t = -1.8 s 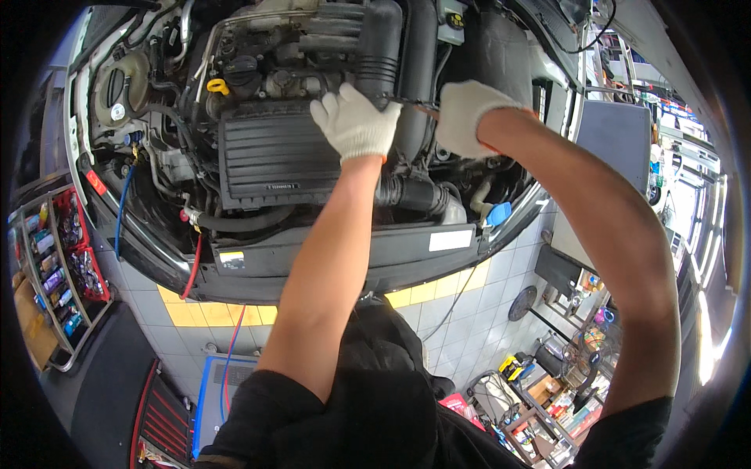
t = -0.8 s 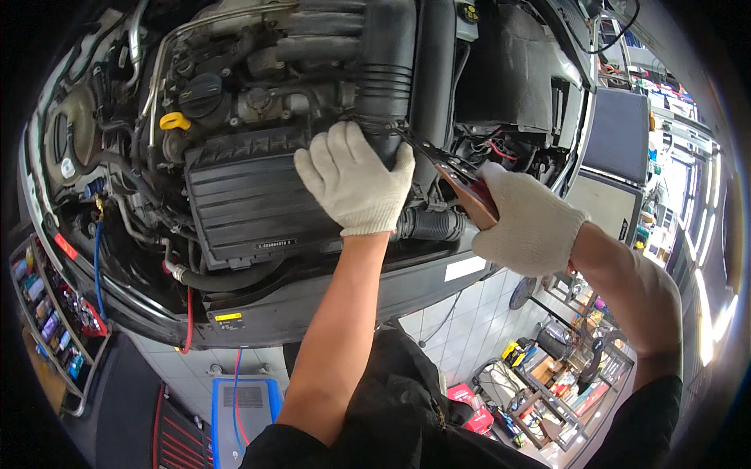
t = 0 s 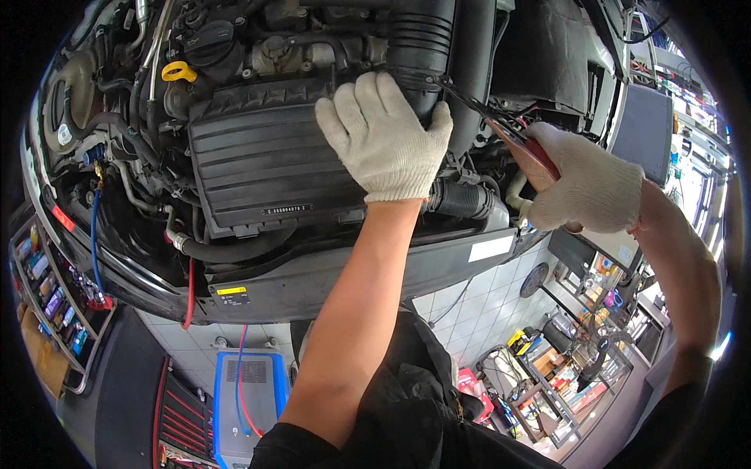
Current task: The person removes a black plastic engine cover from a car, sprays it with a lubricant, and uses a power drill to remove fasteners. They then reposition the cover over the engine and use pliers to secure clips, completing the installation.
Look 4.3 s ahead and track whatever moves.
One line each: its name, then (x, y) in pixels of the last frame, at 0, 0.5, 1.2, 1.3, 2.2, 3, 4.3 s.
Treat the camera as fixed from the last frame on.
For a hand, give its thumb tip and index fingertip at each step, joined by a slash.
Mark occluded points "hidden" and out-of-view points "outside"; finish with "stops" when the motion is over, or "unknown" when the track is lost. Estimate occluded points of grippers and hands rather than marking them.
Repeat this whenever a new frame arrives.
red-handled hose clamp pliers: (509, 135) (517, 121) (512, 125) (515, 129) (593, 171) (427, 155) (419, 167)
left hand: (436, 104)/(385, 81) (435, 105)/(386, 82) (433, 100)/(390, 74) (433, 99)/(389, 73) (427, 96)/(384, 65) (395, 156)/(396, 164) (389, 105)/(347, 71)
right hand: (541, 221)/(540, 175) (557, 186)/(538, 145) (552, 177)/(531, 149) (542, 175)/(519, 155) (582, 203)/(563, 186) (427, 188)/(432, 150) (496, 234)/(434, 177)

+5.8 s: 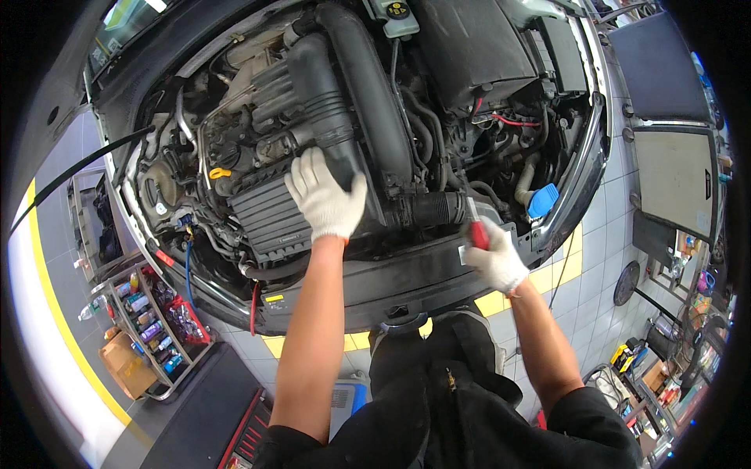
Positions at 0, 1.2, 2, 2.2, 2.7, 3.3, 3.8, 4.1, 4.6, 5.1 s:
red-handled hose clamp pliers: (472, 211) (515, 57) (486, 46) stops
left hand: (358, 175)/(314, 148) (331, 143)/(324, 150) (256, 165)/(257, 164) (256, 163)/(260, 164) stops
right hand: (462, 256)/(464, 234) (508, 83)/(525, 60) (307, 132)/(319, 133) (332, 107)/(331, 110) (342, 112)/(337, 118) (340, 105)/(332, 108) (342, 106)/(337, 111) (349, 106)/(342, 113) (353, 102)/(344, 111) (351, 108)/(343, 115)

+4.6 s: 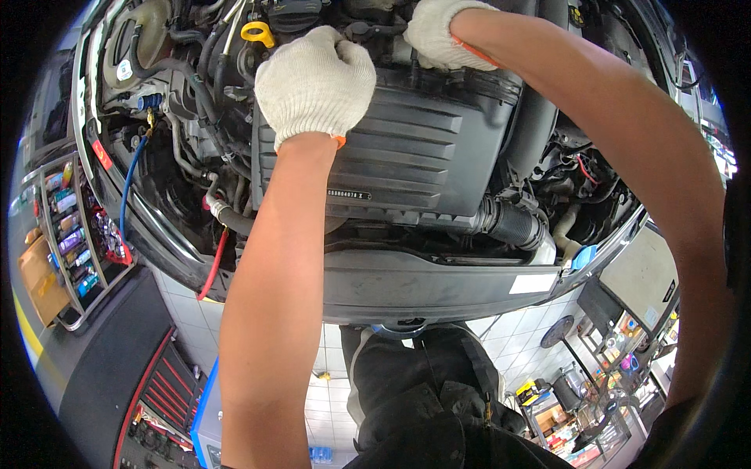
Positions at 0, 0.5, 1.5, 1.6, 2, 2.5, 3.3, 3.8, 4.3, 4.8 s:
red-handled hose clamp pliers: (635, 115) (635, 115) (635, 115) (635, 115) (635, 115) (635, 115) (635, 115) (631, 101) (550, 257) (503, 282)
left hand: (344, 45)/(334, 54) (342, 46)/(333, 57) (340, 49)/(331, 54) (339, 49)/(330, 54) (340, 42)/(325, 49) (387, 134)/(353, 91) (397, 147)/(360, 101) (392, 148)/(352, 101) (467, 216)/(451, 191) (495, 285)/(490, 284)
right hand: (491, 58)/(466, 59) (485, 63)/(465, 63) (436, 53)/(435, 49) (436, 53)/(433, 51) (490, 151)/(497, 147) (480, 230)/(487, 192) (473, 232)/(483, 199) (618, 113)/(636, 111) (546, 276)/(547, 268) (514, 304)/(514, 271)

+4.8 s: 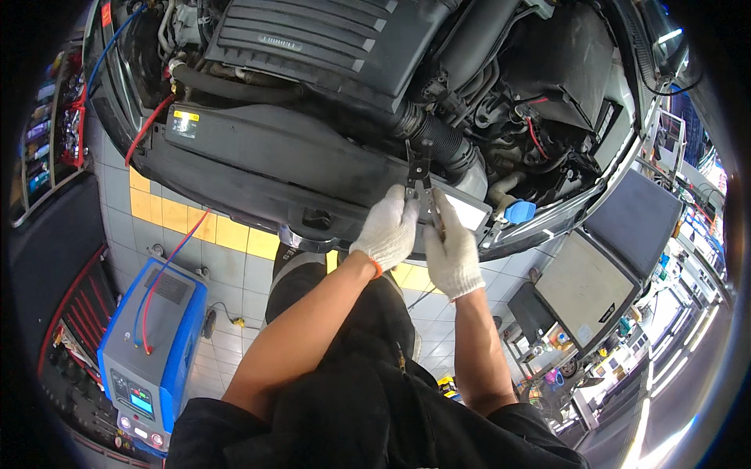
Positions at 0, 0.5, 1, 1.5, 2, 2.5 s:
red-handled hose clamp pliers: (422, 188) (432, 169) (428, 196) (439, 187) (440, 169) (445, 156)
left hand: (415, 203)/(411, 205) (430, 177)/(433, 189) (444, 191)/(451, 190) (439, 167)/(452, 169) (435, 165)/(436, 180) (438, 153)/(436, 170)
right hand: (433, 223)/(438, 188) (467, 188)/(463, 166) (463, 226)/(468, 189) (469, 210)/(465, 185) (462, 207)/(497, 183) (520, 153)/(525, 147)

